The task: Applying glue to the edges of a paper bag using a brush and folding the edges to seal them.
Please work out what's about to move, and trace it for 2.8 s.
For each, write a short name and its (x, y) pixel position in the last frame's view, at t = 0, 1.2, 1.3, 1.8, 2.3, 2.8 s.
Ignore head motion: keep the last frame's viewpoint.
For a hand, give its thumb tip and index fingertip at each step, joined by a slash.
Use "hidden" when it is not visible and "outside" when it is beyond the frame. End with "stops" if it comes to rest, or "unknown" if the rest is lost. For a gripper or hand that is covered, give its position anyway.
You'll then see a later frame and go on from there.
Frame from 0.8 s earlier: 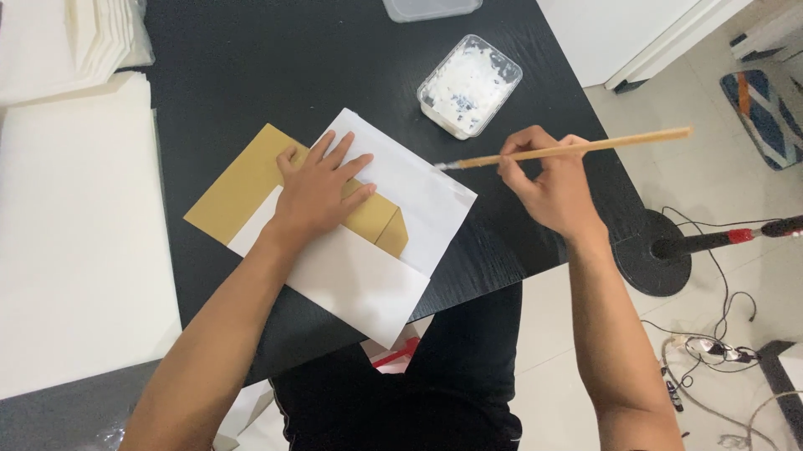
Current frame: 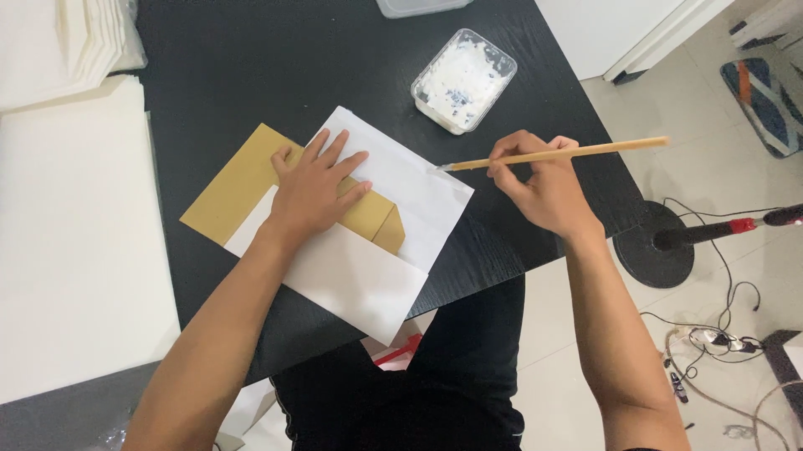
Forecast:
long wooden glue brush: (557, 154) (604, 169) (621, 165) (566, 166) (577, 138) (514, 148)
right hand: (490, 163)/(490, 160) (535, 181)/(534, 180) (544, 173)/(545, 172) (500, 173)/(501, 170) (509, 144)/(513, 146) (455, 147)/(451, 146)

